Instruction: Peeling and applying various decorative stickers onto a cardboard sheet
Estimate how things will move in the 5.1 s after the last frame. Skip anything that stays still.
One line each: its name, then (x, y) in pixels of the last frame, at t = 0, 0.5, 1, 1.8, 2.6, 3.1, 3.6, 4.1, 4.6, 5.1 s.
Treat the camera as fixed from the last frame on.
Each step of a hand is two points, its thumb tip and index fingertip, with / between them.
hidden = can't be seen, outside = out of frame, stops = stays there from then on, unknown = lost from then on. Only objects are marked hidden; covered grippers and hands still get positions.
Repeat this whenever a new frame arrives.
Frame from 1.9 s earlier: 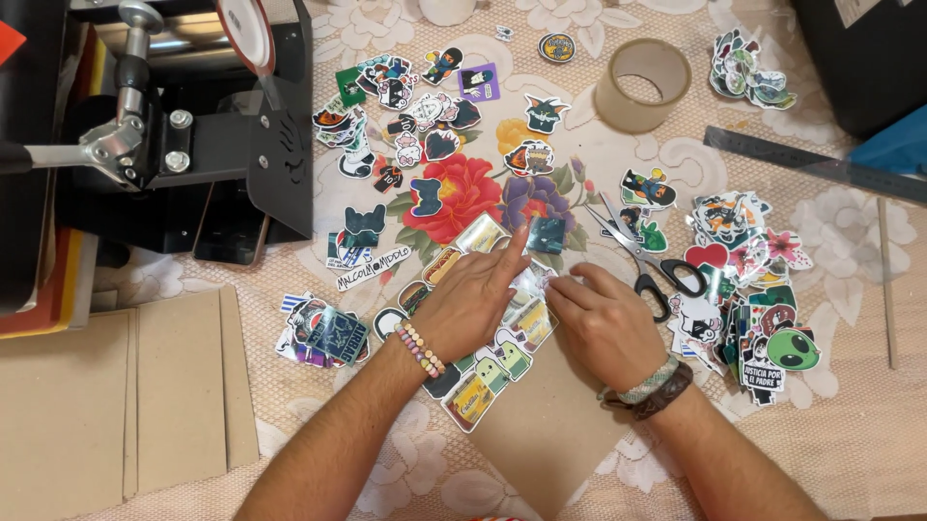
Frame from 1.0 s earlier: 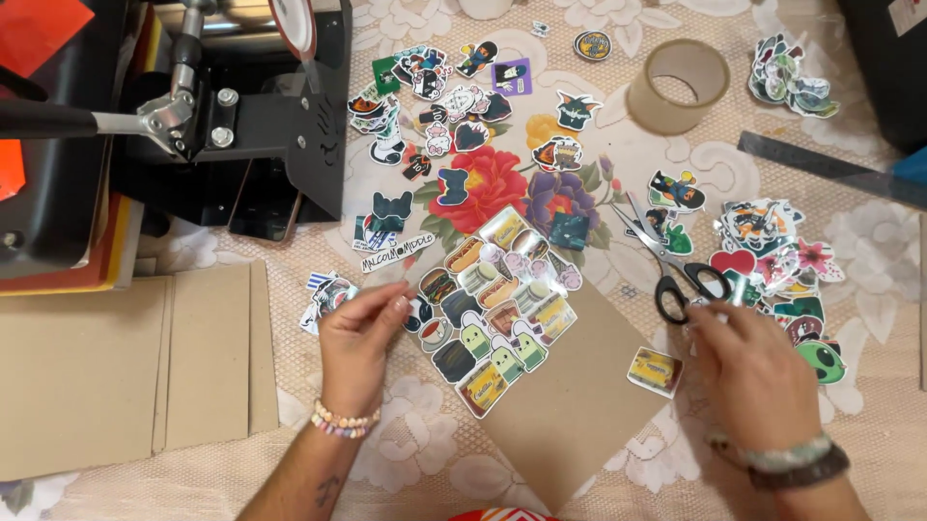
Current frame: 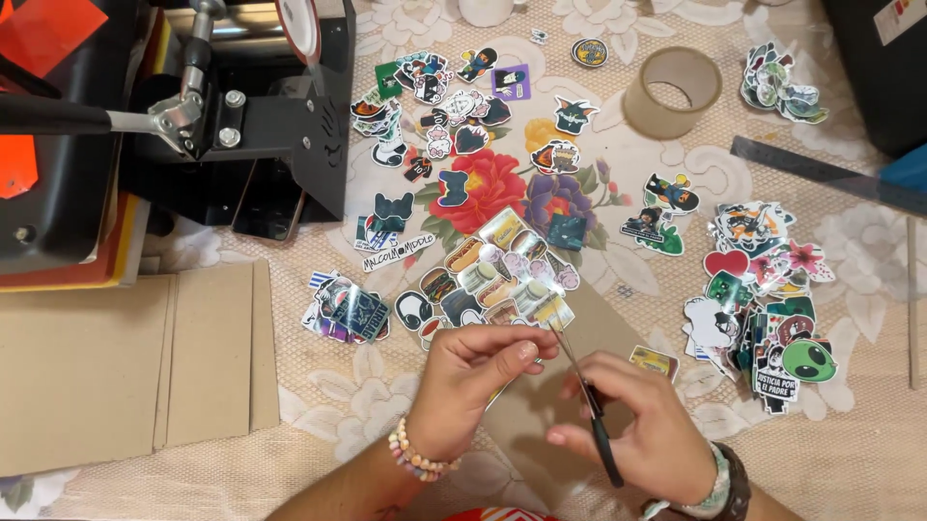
black-handled scissors: (588, 397) (585, 390) (601, 317) (655, 263) stops
yellow rectangular sticker: (653, 363) (653, 363) (653, 363) (653, 363) (600, 394) (578, 435) (570, 421) (531, 391) (512, 412) (546, 390)
left hand: (536, 351)/(548, 335) (544, 345)/(552, 335) (541, 335)/(512, 273) (488, 293)/(491, 252) (512, 489)/(524, 458) outside/(554, 510) outside/(573, 516) (498, 396)/(408, 326) (477, 473)/(482, 414) (474, 476)/(479, 411)
right hand: (544, 437)/(564, 406) (543, 420)/(555, 395) (623, 334)/(616, 312) (671, 319)/(659, 285) (653, 446)/(625, 420) (679, 494)/(607, 440) (631, 463)/(598, 429) (550, 402)/(552, 358) (521, 417)/(536, 371) (559, 392)/(579, 369)

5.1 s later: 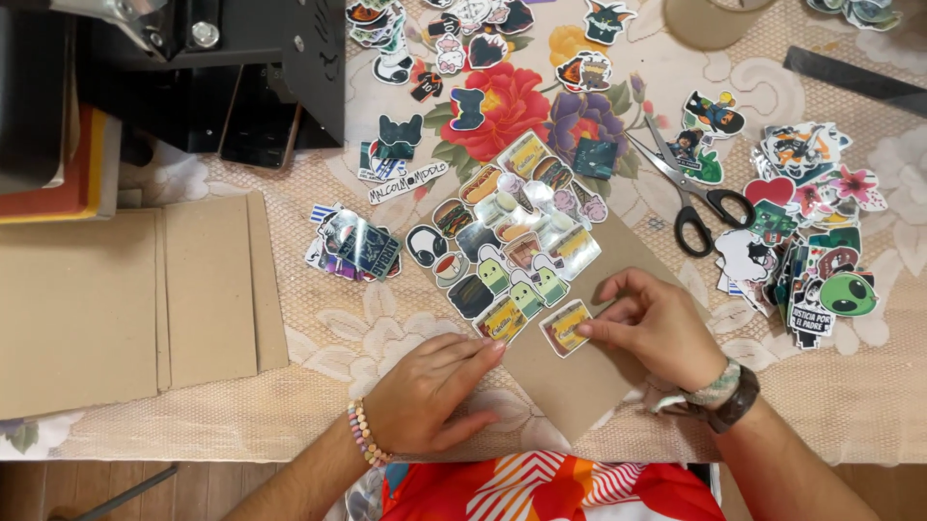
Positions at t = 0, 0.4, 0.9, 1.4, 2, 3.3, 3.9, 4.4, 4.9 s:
cardboard sheet covered with stickers: (555, 281) (555, 281) (555, 281) (555, 281) (555, 281) (555, 281) (547, 290) (671, 135) (657, 130)
yellow rectangular sticker: (566, 329) (553, 327) (532, 350) (526, 351) (526, 352) (525, 359) (525, 359) (555, 225) (525, 197)
left hand: (495, 414)/(501, 350) (494, 413)/(500, 351) (493, 410)/(501, 351) (492, 412)/(504, 349) (491, 407)/(499, 347) (439, 316)/(444, 295) (430, 325)/(386, 281) (447, 245)/(381, 183) (527, 162)/(437, 50)
right hand: (579, 331)/(600, 308) (565, 331)/(587, 304) (542, 353)/(557, 324) (534, 353)/(549, 322) (533, 355)/(547, 323) (638, 250)/(650, 229) (596, 284)/(616, 212) (774, 189)/(797, 150) (719, 206)/(740, 186)

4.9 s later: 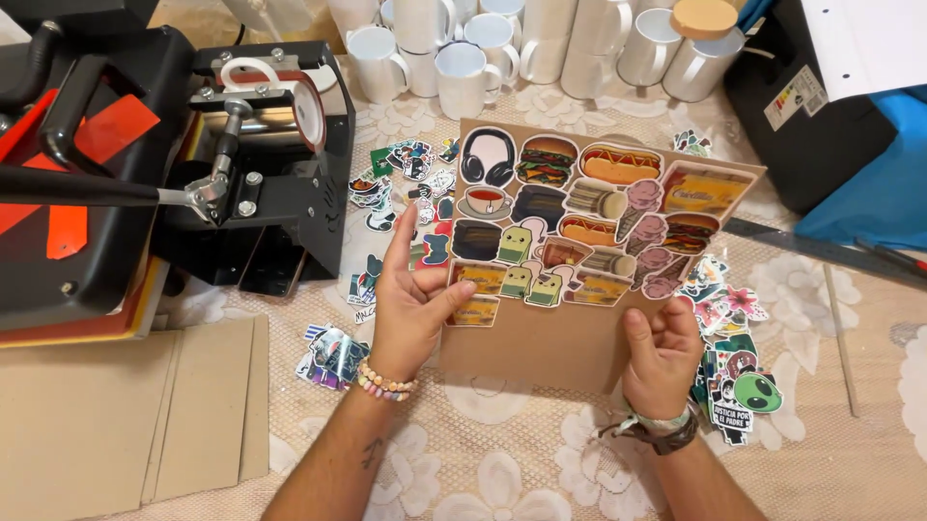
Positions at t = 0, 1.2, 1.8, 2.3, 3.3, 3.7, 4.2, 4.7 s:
black-handled scissors: hidden (602, 292) (592, 345) (554, 376) (558, 376) (540, 389) (528, 397) (527, 381)
cardboard sheet covered with stickers: (577, 260) (517, 369) stops
yellow rectangular sticker: (474, 311) (477, 418) stops
small strip of clear tape: hidden (387, 305) (500, 359) (527, 381) (522, 384) (503, 354) (501, 362) (492, 354)
left hand: (473, 286)/(409, 213) (378, 315)/(380, 301) (492, 378)/(501, 354) (519, 392)/(527, 382) (515, 388)/(515, 380) (488, 363)/(495, 352) (488, 361)/(494, 356) (488, 367)/(488, 350)
right hand: (646, 317)/(660, 301) (633, 330)/(618, 298) (565, 376)/(572, 344) (527, 387)/(537, 375) (529, 395)/(539, 379) (510, 427)/(527, 387) (502, 435)/(512, 408) (512, 407)/(523, 392)

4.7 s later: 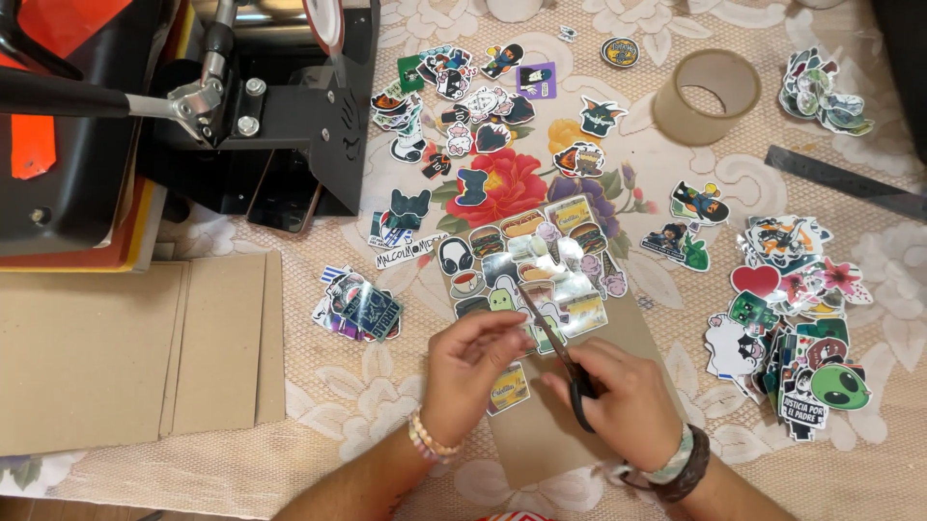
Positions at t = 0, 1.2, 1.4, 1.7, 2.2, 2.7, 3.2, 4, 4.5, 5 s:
black-handled scissors: (565, 359) (679, 275) (697, 261) stops
headphones sticker: (408, 148) (408, 148) (408, 148) (408, 148) (383, 133) (586, 347) (581, 412) (573, 396) (553, 370) (548, 365)
left hand: (521, 339)/(523, 319) (485, 311)/(481, 287) (470, 309)/(444, 277) (462, 309)/(424, 271) (466, 305)/(423, 268) (519, 366)/(498, 332) (533, 469)/(544, 455) (554, 402)/(567, 386) (513, 384)/(502, 316) (508, 384)/(520, 331)
right hand: (544, 382)/(558, 366) (612, 241)/(596, 229) (428, 188)/(415, 194) (417, 161)/(390, 142) (374, 126)/(372, 112) (628, 361)/(613, 356) (610, 445)/(592, 437) (606, 424)/(594, 408) (554, 365)/(565, 313) (550, 358)/(567, 311)

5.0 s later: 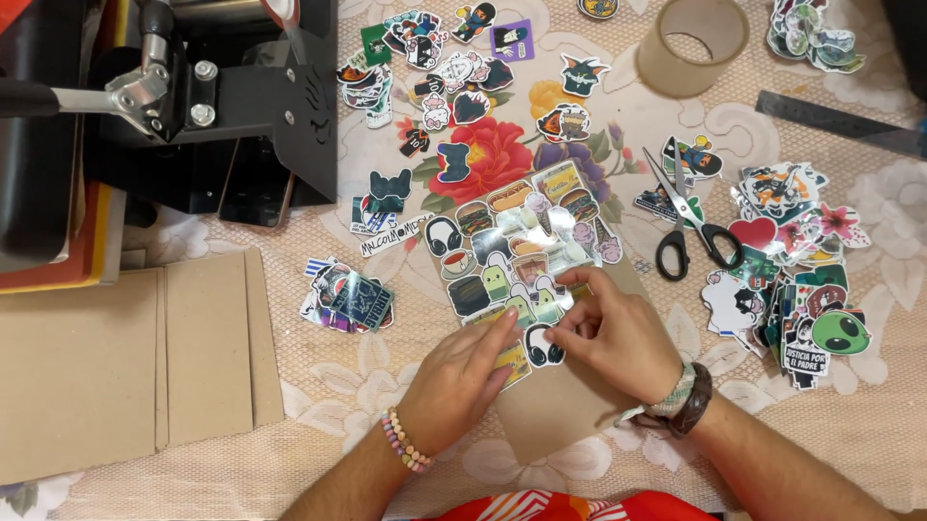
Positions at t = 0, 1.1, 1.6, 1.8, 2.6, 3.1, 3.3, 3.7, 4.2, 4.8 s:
left hand: (506, 366)/(513, 313) (514, 371)/(526, 318) (392, 201)/(348, 135) (424, 151)/(404, 83) (554, 259)/(567, 256) (590, 308)/(604, 292) (590, 304)/(600, 287) (464, 216)/(459, 207) (496, 120)/(489, 133) (484, 89)/(490, 67)
right hand: (547, 336)/(560, 287) (539, 334)/(563, 311) (560, 388)/(580, 275) (580, 354)/(594, 264) (651, 279)/(647, 272) (636, 313)/(612, 299) (629, 306)/(614, 296) (618, 301)/(622, 285) (630, 295)/(629, 277) (631, 295)/(629, 278)

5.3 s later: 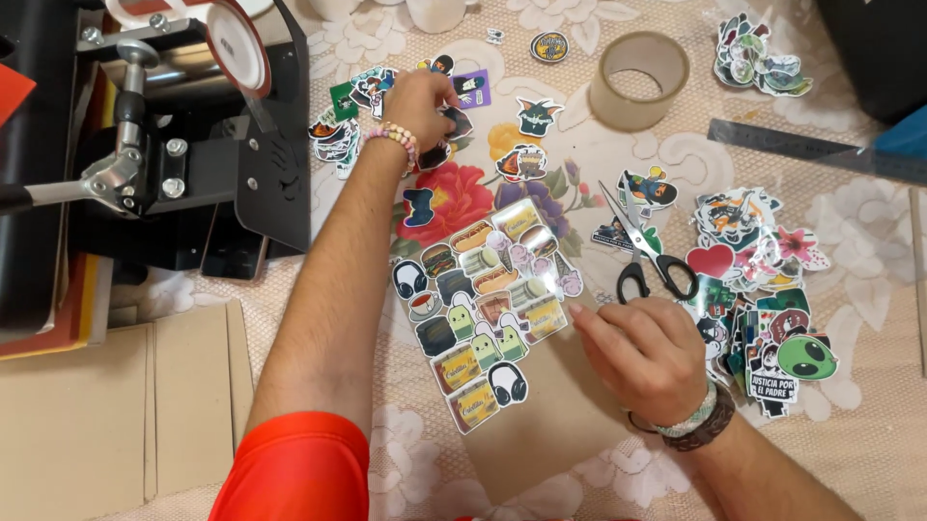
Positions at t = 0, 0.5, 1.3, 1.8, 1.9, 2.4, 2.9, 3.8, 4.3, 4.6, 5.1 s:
dark spiky-haired character sticker: (455, 124) (545, 335) (547, 411) (548, 420) (548, 418) (546, 380) (586, 310) (570, 317) stops
left hand: (456, 125)/(455, 111) (524, 364)/(539, 350) (540, 477)/(541, 441) (536, 487)/(539, 447) (536, 490)/(541, 443) (525, 375)/(533, 367) (523, 350)/(514, 294) (568, 409)/(563, 324) (568, 409)/(563, 324) (568, 406)/(564, 323) (557, 401)/(536, 305)
right hand: (581, 320)/(575, 304) (560, 360)/(583, 347) (585, 402)/(562, 405) (584, 413)/(556, 406) (584, 416)/(555, 400) (557, 368)/(576, 336) (603, 295)/(612, 267) (583, 303)/(591, 291) (597, 300)/(602, 292) (594, 335)/(585, 306) (595, 344)/(582, 309)

